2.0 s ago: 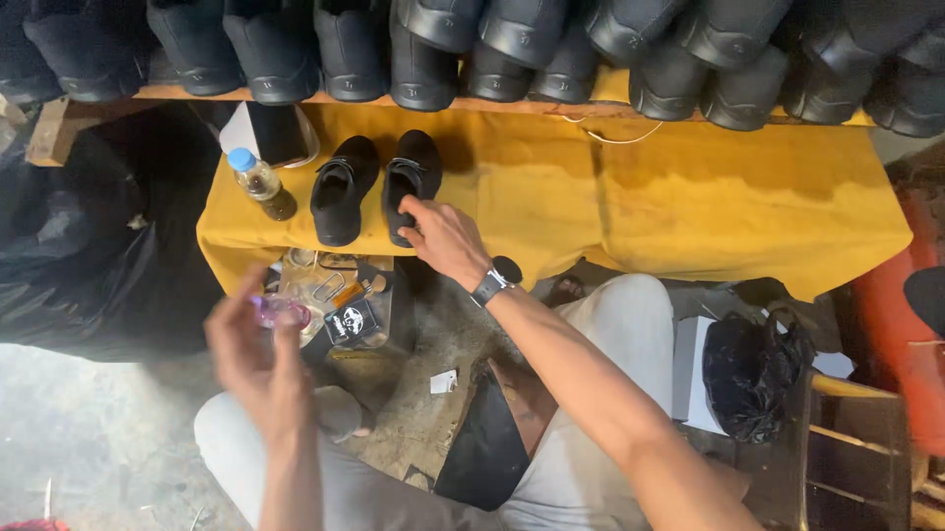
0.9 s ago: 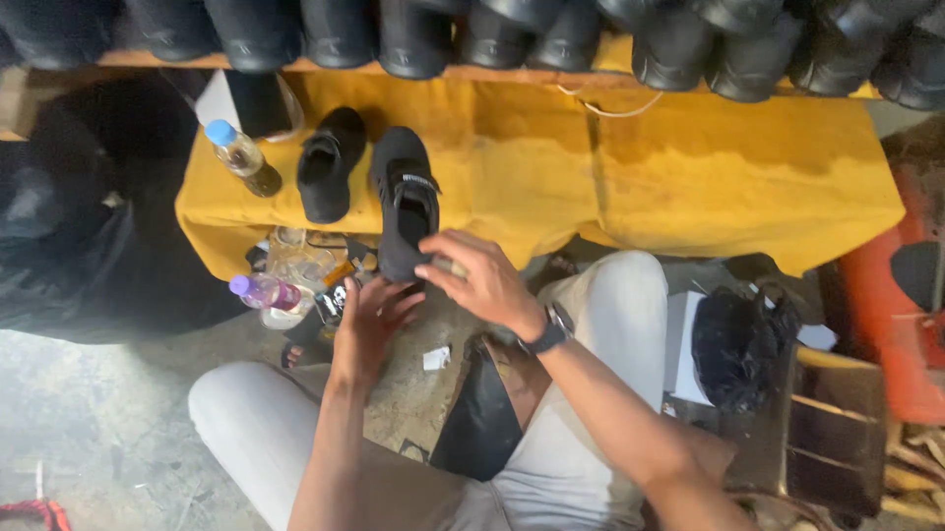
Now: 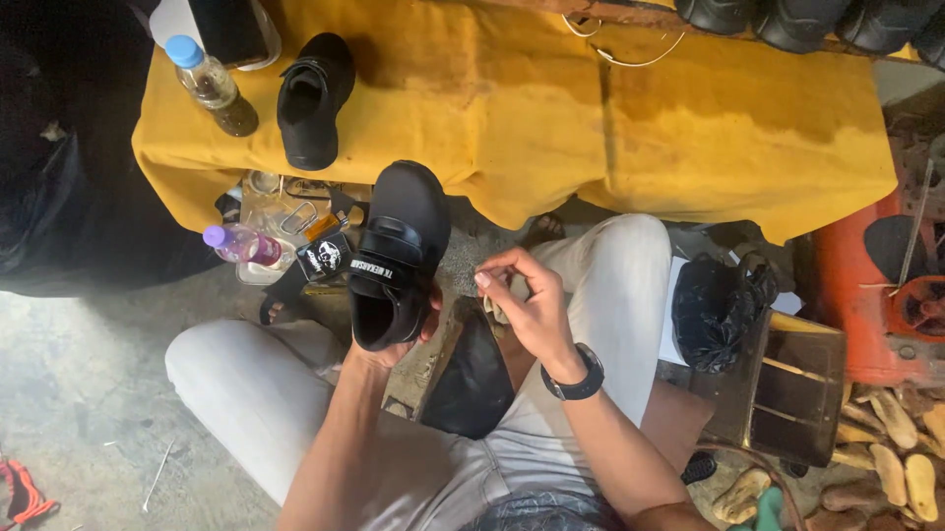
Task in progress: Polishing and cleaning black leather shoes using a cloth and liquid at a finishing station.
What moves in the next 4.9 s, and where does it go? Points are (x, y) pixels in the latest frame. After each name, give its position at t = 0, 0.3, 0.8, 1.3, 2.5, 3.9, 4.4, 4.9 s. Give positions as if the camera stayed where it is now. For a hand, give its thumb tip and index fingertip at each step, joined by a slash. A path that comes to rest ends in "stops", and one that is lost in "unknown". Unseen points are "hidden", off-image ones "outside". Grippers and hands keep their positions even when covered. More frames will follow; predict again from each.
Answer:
black velcro-strap shoe: (397, 255) (388, 249) (419, 261) (435, 255) (446, 265) (467, 296) (473, 307) (475, 282)
small off-white cloth: (498, 302) (483, 313) (484, 315) (505, 298) (501, 293) (537, 287) hidden hidden
left hand: (401, 273)/(429, 285) (397, 274)/(421, 281) (382, 269)/(407, 255) (401, 279)/(415, 262) (413, 274)/(431, 277) (439, 296)/(454, 328) (443, 300)/(464, 315) (443, 290)/(429, 292)
right hand: (477, 279)/(476, 273) (461, 294)/(459, 289) (457, 291)/(461, 299) (481, 276)/(482, 279) (485, 266)/(484, 280) (521, 270)/(503, 261) (507, 318)/(491, 271) (483, 320)/(481, 243)

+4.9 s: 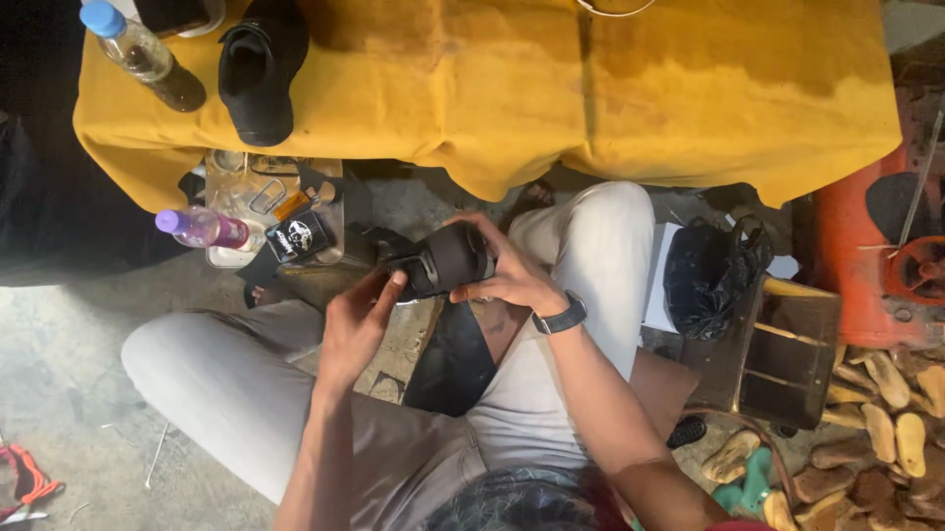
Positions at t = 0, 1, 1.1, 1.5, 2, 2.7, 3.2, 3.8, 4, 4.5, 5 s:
black velcro-strap shoe: (440, 261) (429, 289) (430, 293) (369, 293) (397, 299) (428, 268) (425, 269) (422, 272) (419, 273) (421, 269) (338, 273)
purple-capped plastic bottle: (207, 229) (207, 229) (207, 229) (207, 229) (191, 243) (202, 250) (202, 248) (203, 244) (206, 247) (47, 301) (589, 177)
small off-white cloth: hidden hidden hidden (369, 199) (113, 229) (139, 232) (138, 232) (144, 229) (146, 229) outside (666, 143)
left hand: (405, 272)/(396, 273) (372, 307)/(395, 324) (369, 323)/(405, 306) (370, 279)/(366, 296) (431, 300)/(434, 283) (425, 295)/(424, 282) (420, 292)/(415, 283) (412, 291)/(402, 285) (408, 288)/(397, 285) (404, 275)/(386, 277) (341, 281)/(342, 273)
right hand: (449, 301)/(445, 220) (454, 315)/(432, 239) (453, 309)/(432, 239) (358, 179)/(353, 186) (141, 230)/(113, 227) (178, 245)/(146, 239) (193, 236)/(131, 230) (191, 238)/(152, 225) (191, 239)/(153, 226) (17, 298)/outside (643, 171)/(666, 150)

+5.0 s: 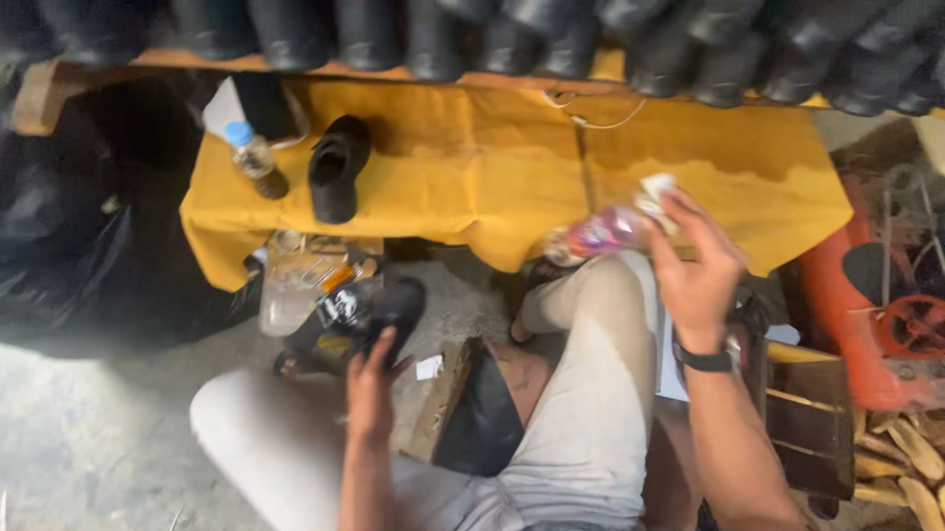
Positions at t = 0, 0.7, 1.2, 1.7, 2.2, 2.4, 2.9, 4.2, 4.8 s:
black velcro-strap shoe: (387, 322) (380, 307) (433, 355) (441, 362) (453, 369) (458, 371) (455, 372) (455, 375) (438, 373)
purple-capped plastic bottle: (598, 235) (650, 180) (598, 172) (693, 178) (715, 217) (715, 176) (679, 168) (337, 265) (257, 298)
small off-white cloth: (656, 199) (712, 144) (652, 130) (755, 142) (782, 196) (764, 153) (696, 125) (315, 243) (225, 284)
left hand: (391, 327)/(388, 324) (363, 325)/(378, 325) (434, 363)/(437, 370) (444, 367)/(447, 369) (459, 368)/(447, 382) (459, 374)/(462, 380) (458, 370)/(459, 378) (477, 388)/(457, 376) (472, 392)/(470, 354)
right hand: (641, 221)/(656, 203) (697, 165)/(717, 141) (643, 156)/(660, 132) (744, 161)/(760, 141) (768, 211)/(787, 201) (752, 169)/(769, 156) (699, 150)/(707, 121) (335, 256)/(332, 248) (250, 294)/(217, 282)

